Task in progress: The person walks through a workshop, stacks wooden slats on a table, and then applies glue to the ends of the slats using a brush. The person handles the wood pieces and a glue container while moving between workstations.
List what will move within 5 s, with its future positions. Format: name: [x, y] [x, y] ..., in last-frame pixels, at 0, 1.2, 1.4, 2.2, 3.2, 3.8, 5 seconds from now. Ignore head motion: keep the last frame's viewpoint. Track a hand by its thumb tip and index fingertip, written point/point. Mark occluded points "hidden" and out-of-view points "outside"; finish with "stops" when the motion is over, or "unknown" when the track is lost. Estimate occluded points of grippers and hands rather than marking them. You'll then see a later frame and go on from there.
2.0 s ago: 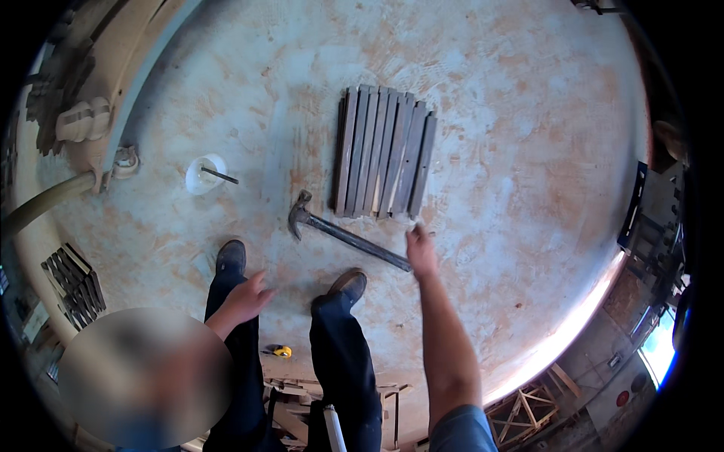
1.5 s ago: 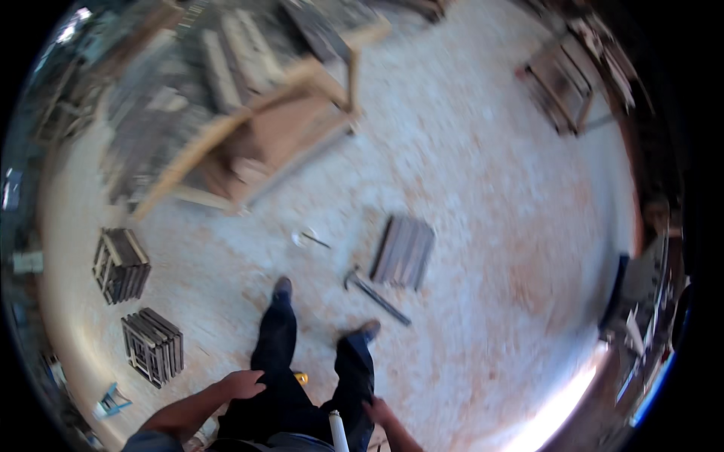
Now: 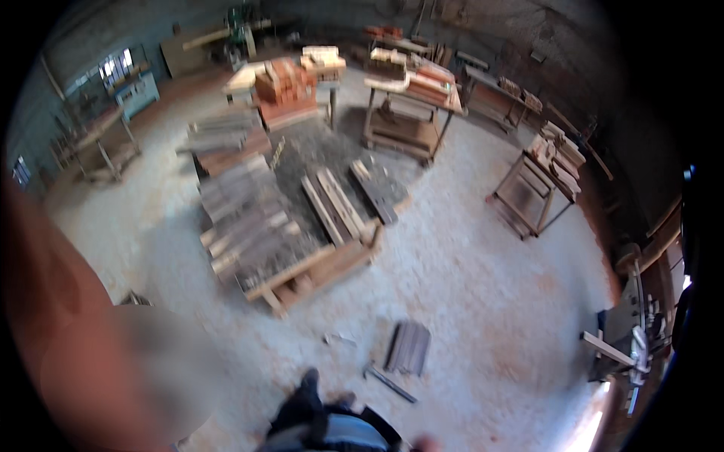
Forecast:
dark mortised slat with pale tip: [258, 251] [258, 251] [258, 251] [258, 251] [258, 251] [258, 258] [272, 269]
right hand: [413, 443]/[410, 445] [368, 444]/[361, 444] [384, 427]/[378, 429] [408, 424]/[401, 427] [332, 388]/[331, 391] [318, 377]/[316, 381] [262, 305]/[260, 310]

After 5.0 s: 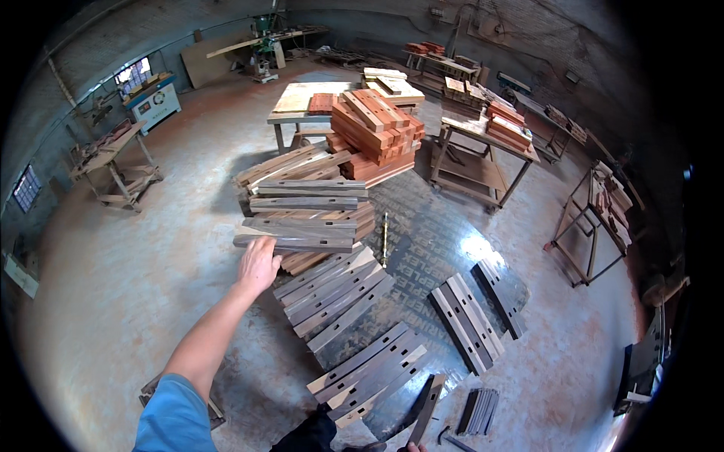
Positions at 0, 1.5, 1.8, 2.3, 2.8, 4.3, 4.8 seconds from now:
dark mortised slat with pale tip: [427, 411] [463, 432] outside outside outside outside outside
plain dark mortised slat: [294, 243] [440, 429] [469, 451] outside outside outside outside
left hand: [279, 258]/[272, 241] [432, 433]/[432, 431] outside/[460, 451] outside outside outside outside
right hand: [410, 443]/[408, 447] outside/[431, 446] outside outside outside outside outside

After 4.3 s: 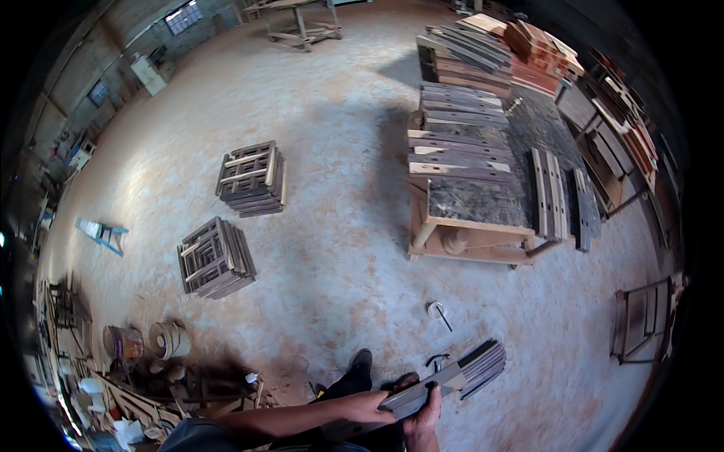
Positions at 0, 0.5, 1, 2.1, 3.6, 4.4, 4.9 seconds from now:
dark mortised slat with pale tip: [405, 405] [393, 411] [388, 440] [378, 325] [398, 312] stops
plain dark mortised slat: [398, 399] [390, 406] [384, 437] [372, 324] [409, 317] stops
left hand: [393, 419]/[392, 398] [369, 432]/[363, 417] outside/[357, 446] [377, 330]/[366, 323] [408, 319]/[407, 320] stops
right hand: [441, 386]/[416, 382] [408, 437]/[420, 428] outside [457, 370]/[458, 372] [449, 310]/[448, 310] [461, 310]/[455, 314] [468, 309]/[461, 312]

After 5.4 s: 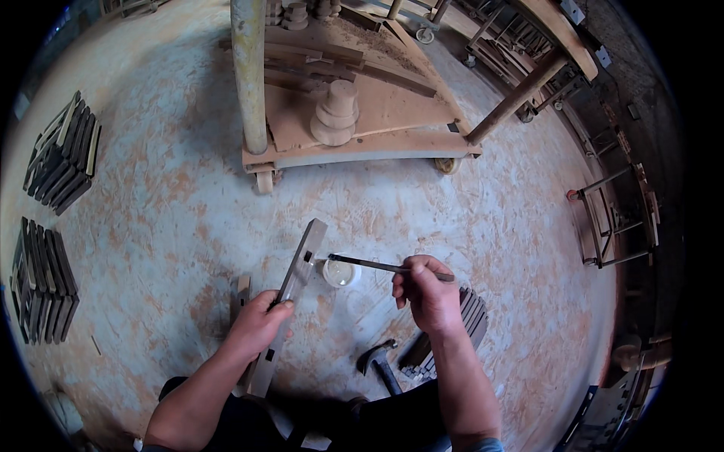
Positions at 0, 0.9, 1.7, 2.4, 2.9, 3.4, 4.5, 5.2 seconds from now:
plain dark mortised slat: [287, 301] [290, 301] [289, 302] [254, 288] [233, 266] [235, 266] [228, 257] [229, 258]
thin dark glue brush: [389, 268] [369, 271] [378, 269] [373, 268] [350, 268] [350, 271] [359, 288] [347, 298]
left hand: [288, 304]/[290, 304] [291, 310]/[289, 300] [291, 306]/[295, 305] [250, 274]/[253, 271] [218, 263]/[226, 249] [225, 265]/[224, 257] [234, 264]/[233, 250] [244, 274]/[237, 251]
right hand: [416, 261]/[408, 263] [379, 272]/[371, 271] [394, 269]/[384, 269] [383, 267]/[380, 267] [351, 267]/[353, 267] [364, 258]/[358, 270] [372, 293]/[365, 290] [349, 309]/[346, 307]

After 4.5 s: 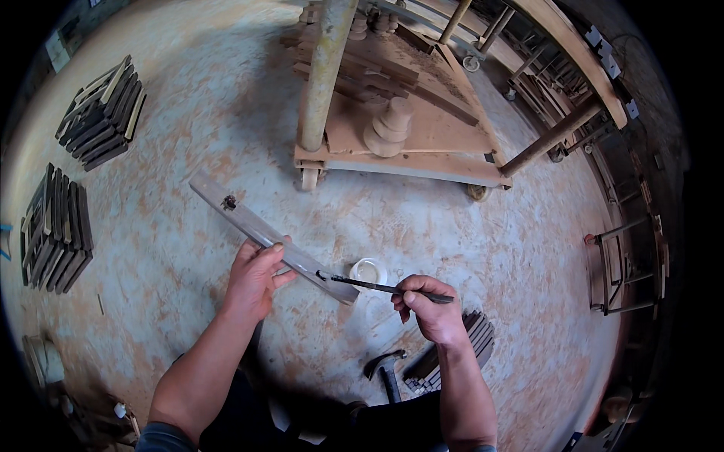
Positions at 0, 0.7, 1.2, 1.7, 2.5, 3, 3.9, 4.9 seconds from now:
dark mortised slat with pale tip: [251, 343] [251, 343] [251, 343] [251, 343] [251, 343] [251, 343] [252, 296] [327, 295]
plain dark mortised slat: [271, 241] [273, 242] [274, 240] [274, 242] [241, 237] [221, 297] [226, 303] [226, 303]
thin dark glue brush: [390, 289] [378, 298] [359, 316] [380, 291] [403, 275] [417, 277] [385, 276] [405, 276]
left hand: [278, 248]/[276, 235] [286, 259]/[281, 237] [288, 257]/[280, 243] [281, 253]/[280, 239] [258, 234]/[256, 236] [223, 311]/[212, 302] [242, 311]/[232, 308] [311, 311]/[302, 302]
right hand: [405, 294]/[398, 290] [382, 305]/[379, 303] [359, 327]/[356, 316] [396, 281]/[386, 288] [424, 264]/[415, 270] [431, 270]/[424, 276] [387, 273]/[385, 272] [413, 271]/[407, 274]

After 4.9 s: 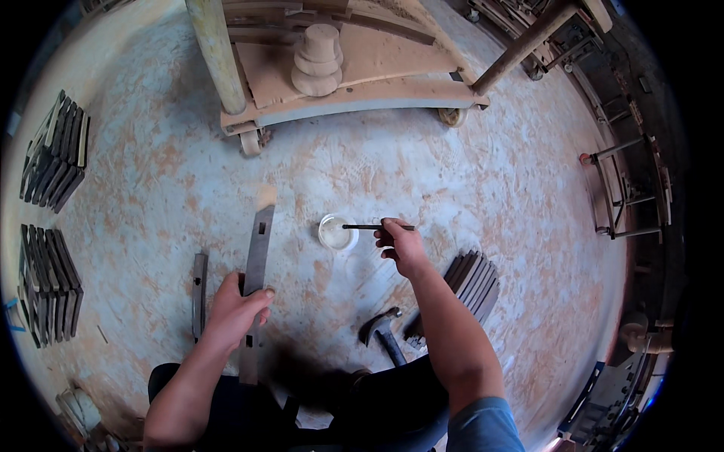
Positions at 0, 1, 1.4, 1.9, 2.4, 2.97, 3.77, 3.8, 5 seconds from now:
dark mortised slat with pale tip: [256, 282] [268, 274] [264, 272] [263, 275] [279, 278] [298, 279] [297, 282] [297, 282] [278, 287]
thin dark glue brush: [379, 227] [361, 231] [365, 230] [370, 231] [394, 229] [397, 234] [385, 240] [385, 241] [379, 236]
left hand: [269, 293]/[261, 284] [283, 298]/[271, 288] [280, 298]/[267, 287] [282, 292]/[267, 281] [295, 284]/[285, 278] [319, 286]/[311, 283] [317, 295]/[299, 278] [316, 294]/[298, 277] [307, 293]/[301, 286]
right hand: [387, 220]/[382, 224] [362, 231]/[360, 228] [371, 227]/[366, 227] [379, 235]/[373, 228] [412, 229]/[403, 225] [420, 233]/[410, 228] [396, 234]/[390, 238] [395, 235]/[389, 239] [394, 228]/[387, 229]

